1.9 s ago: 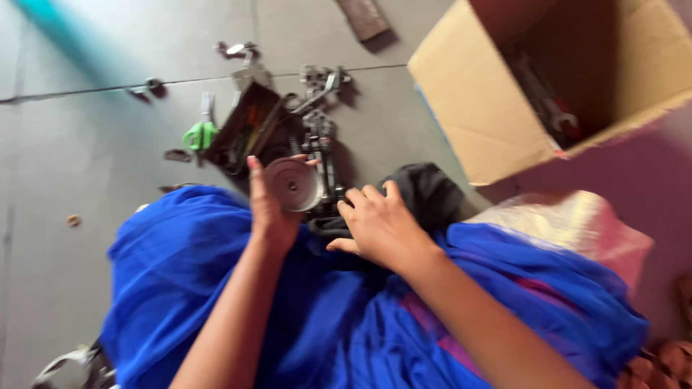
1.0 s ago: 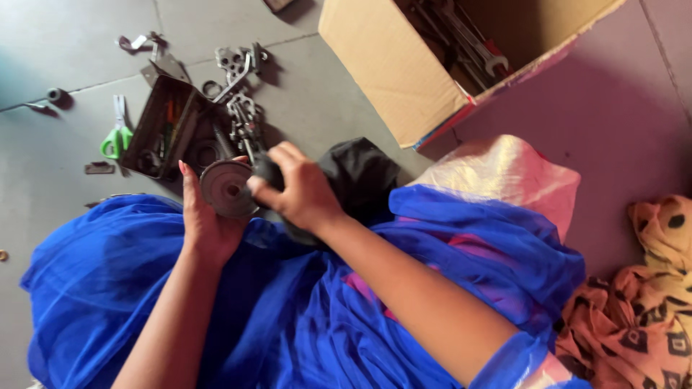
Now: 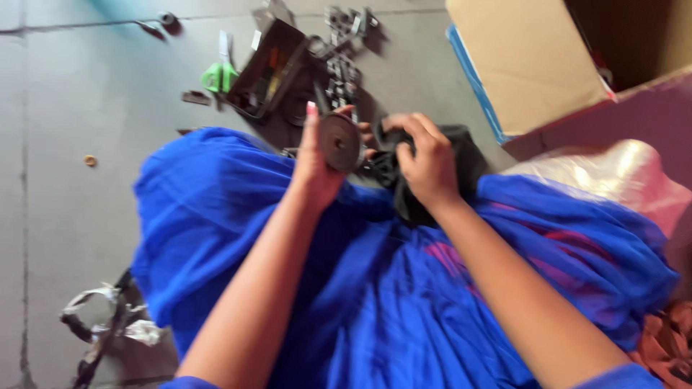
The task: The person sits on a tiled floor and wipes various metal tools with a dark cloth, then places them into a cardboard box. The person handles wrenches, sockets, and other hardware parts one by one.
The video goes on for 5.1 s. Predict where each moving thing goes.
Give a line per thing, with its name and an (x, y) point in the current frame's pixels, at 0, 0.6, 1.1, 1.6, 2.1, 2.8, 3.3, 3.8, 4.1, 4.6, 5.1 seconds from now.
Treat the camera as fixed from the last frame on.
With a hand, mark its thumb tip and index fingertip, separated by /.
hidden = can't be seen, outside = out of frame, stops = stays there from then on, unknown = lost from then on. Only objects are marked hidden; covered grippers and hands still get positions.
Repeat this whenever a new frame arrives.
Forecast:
round metal pulley disc: (338, 143) (333, 127) (332, 125) (324, 133) (327, 141) (323, 145) (319, 139) (318, 137) (323, 139) (340, 146) (337, 149)
dark cloth: (438, 168) (393, 170) (388, 173) (388, 169) (397, 176) (390, 188) (384, 185) (381, 188) (386, 183) (378, 198) (372, 205)
left hand: (307, 108)/(350, 109) (305, 108)/(340, 108) (298, 113)/(346, 112) (283, 115)/(337, 111) (288, 118)/(335, 114) (274, 122)/(334, 117) (269, 122)/(339, 118) (270, 121)/(336, 115) (287, 124)/(338, 122) (310, 117)/(354, 120) (302, 117)/(350, 118)
right hand: (401, 142)/(391, 125) (322, 136)/(321, 121) (308, 147)/(306, 136) (305, 162)/(298, 142) (316, 148)/(320, 140) (318, 168)/(321, 158) (296, 160)/(293, 148) (299, 160)/(297, 149) (304, 132)/(308, 124) (336, 139)/(344, 134) (332, 167)/(333, 159)

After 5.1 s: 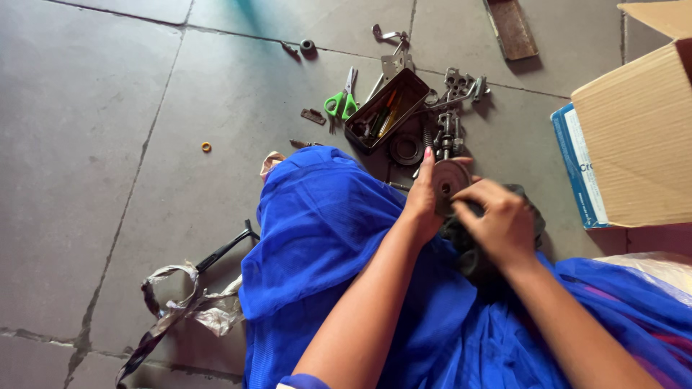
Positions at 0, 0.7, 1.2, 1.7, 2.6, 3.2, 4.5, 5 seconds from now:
round metal pulley disc: (449, 186) (446, 187) (448, 179) (478, 184) (466, 173) (486, 169) (372, 127) (380, 116)
dark cloth: (484, 246) (508, 230) (530, 247) (523, 244) (475, 239) (485, 227) stops
left hand: (426, 150)/(468, 162) (432, 155)/(464, 170) (422, 144)/(455, 153) (453, 157)/(467, 178) (466, 183)/(469, 176) (465, 172)/(472, 166) (322, 128)/(313, 116) (323, 128)/(313, 118)
right hand: (456, 203)/(458, 195) (454, 172)/(457, 166) (602, 206)/(576, 207) (599, 207)/(589, 204) (473, 164)/(470, 151) (536, 186)/(548, 176) (360, 147)/(377, 101) (394, 127)/(382, 110)

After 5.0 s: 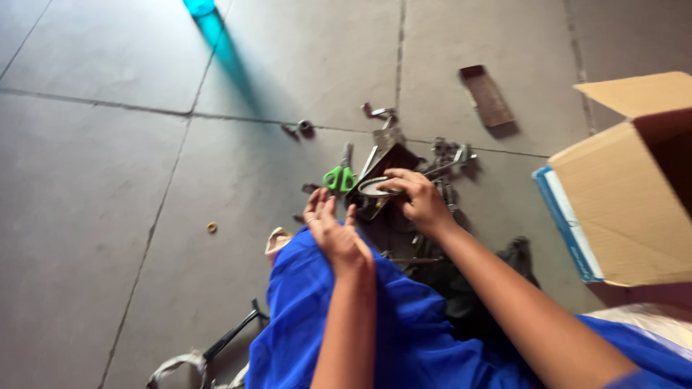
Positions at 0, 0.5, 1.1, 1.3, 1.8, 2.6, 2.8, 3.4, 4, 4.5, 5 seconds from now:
round metal pulley disc: (379, 188) outside outside outside outside hidden hidden hidden hidden hidden hidden
open cardboard box: (633, 194) (633, 194) (633, 194) (647, 179) (639, 204) (647, 203) (647, 205) (644, 199) (630, 202) stops
toothed metal sprocket: (403, 215) (403, 215) (403, 215) (403, 215) (403, 215) (403, 215) (403, 215) (403, 215) hidden hidden (414, 241)
left hand: (326, 203)/(317, 193) (413, 212)/(410, 192) outside outside (673, 274)/(679, 239) (663, 272)/(666, 238) (663, 270)/(671, 236) (595, 237)/(638, 217) (427, 238)/(433, 204) (419, 250)/(419, 205) (433, 250)/(396, 210)
right hand: (393, 197)/(381, 183) outside outside outside outside (577, 213)/(570, 210) (592, 214)/(587, 212) outside (604, 282)/(602, 261) (564, 291)/(565, 268) (523, 284)/(526, 259)

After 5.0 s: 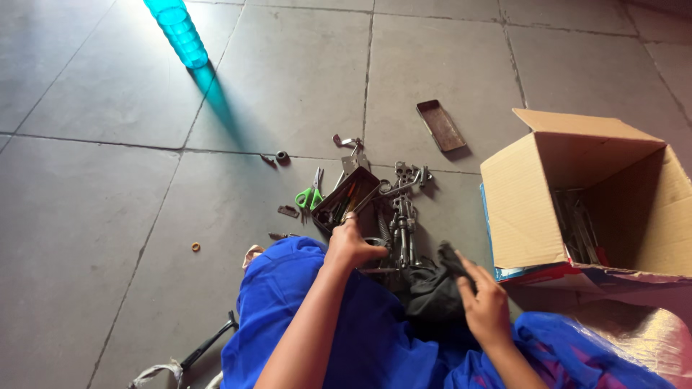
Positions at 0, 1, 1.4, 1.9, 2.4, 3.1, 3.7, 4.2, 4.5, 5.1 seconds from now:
toothed metal sprocket: (374, 247) (377, 218) (394, 234) (393, 235) (385, 226) (388, 224) (326, 209) (353, 187) (347, 189) (346, 192)
left hand: (384, 251)/(351, 219) (373, 244)/(374, 201) (395, 264)/(388, 200) (380, 224)/(399, 228) (389, 247)/(387, 205) (388, 240)/(375, 200) (273, 200)/(275, 194) (281, 193)/(284, 188) stops
right hand: (456, 273)/(460, 252) (423, 248)/(437, 224) (416, 234)/(398, 232) (384, 258)/(397, 205) (392, 243)/(408, 205) (394, 228)/(396, 214) (330, 226)/(321, 189) (350, 206)/(351, 162) (343, 205)/(349, 165) (338, 206)/(354, 179)

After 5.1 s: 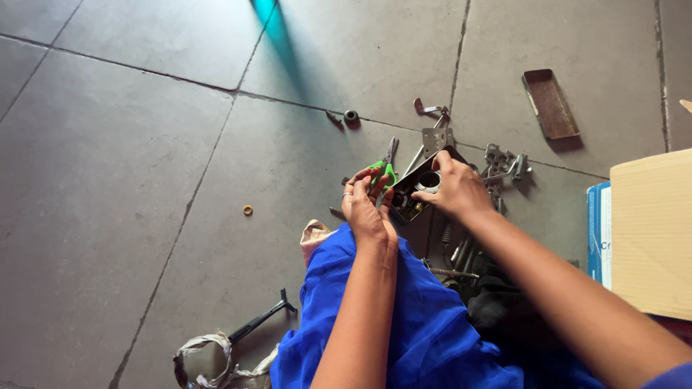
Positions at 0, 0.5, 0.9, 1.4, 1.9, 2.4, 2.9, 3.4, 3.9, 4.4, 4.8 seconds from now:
toothed metal sprocket: (428, 182) (428, 183) (450, 187) (440, 196) (445, 198) (447, 192) (473, 177) (449, 186) stops
rectangular metal tool tin: (416, 188) (416, 188) (430, 194) (443, 181) (445, 184) (446, 212) (440, 203) (444, 213) stops
left hand: (366, 177)/(365, 173) (364, 179)/(364, 174) (372, 176)/(372, 171) (439, 224)/(406, 177) (435, 227)/(409, 174) (440, 245)/(411, 178) (449, 237)/(402, 189) (415, 197)/(410, 191) (421, 195)/(421, 183) (426, 198)/(429, 183) (427, 202)/(431, 184)
right hand: (416, 196)/(440, 168) (419, 196)/(435, 167) (440, 206)/(455, 173) (431, 214)/(442, 178) (436, 218)/(445, 179) (440, 202)/(452, 172) (454, 188)/(484, 177) (440, 207)/(446, 159) (445, 205)/(449, 161) (444, 204)/(444, 169) (443, 203)/(444, 165)

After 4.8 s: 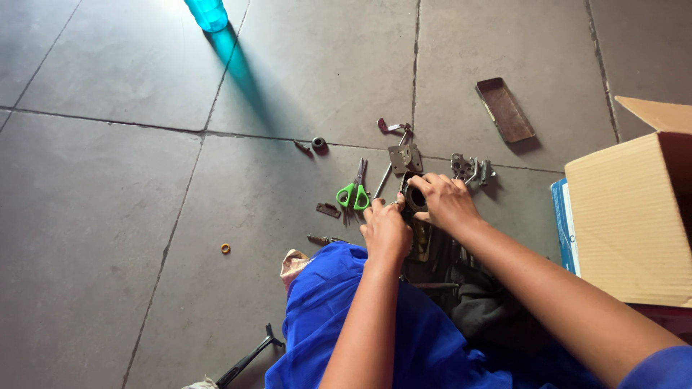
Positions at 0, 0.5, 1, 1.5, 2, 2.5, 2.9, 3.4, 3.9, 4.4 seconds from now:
toothed metal sprocket: (417, 197) (419, 199) (419, 199) (419, 199) (419, 199) (419, 199) (413, 201) (419, 199) (520, 216) (646, 220)
rusty rectangular tin lid: (505, 110) (506, 105) (507, 108) (412, 202) (429, 209) (366, 212) (357, 202) (346, 206) (334, 203) (455, 222)
left hand: (400, 219)/(402, 201) (383, 197)/(377, 182) (387, 180)/(385, 172) (426, 218)/(386, 181) (438, 226)/(407, 185) (354, 180)/(342, 175) (339, 194)/(345, 191) (332, 200)/(337, 198) (331, 206)/(296, 204) (636, 236)/(609, 213)
right hand: (416, 218)/(412, 181) (501, 146)/(516, 128) (496, 136)/(498, 140) (430, 262)/(423, 259) (466, 275)/(456, 274) (461, 257)/(454, 255) (405, 225)/(415, 201) (428, 198)/(436, 186) (569, 217)/(551, 204) outside/(681, 212)

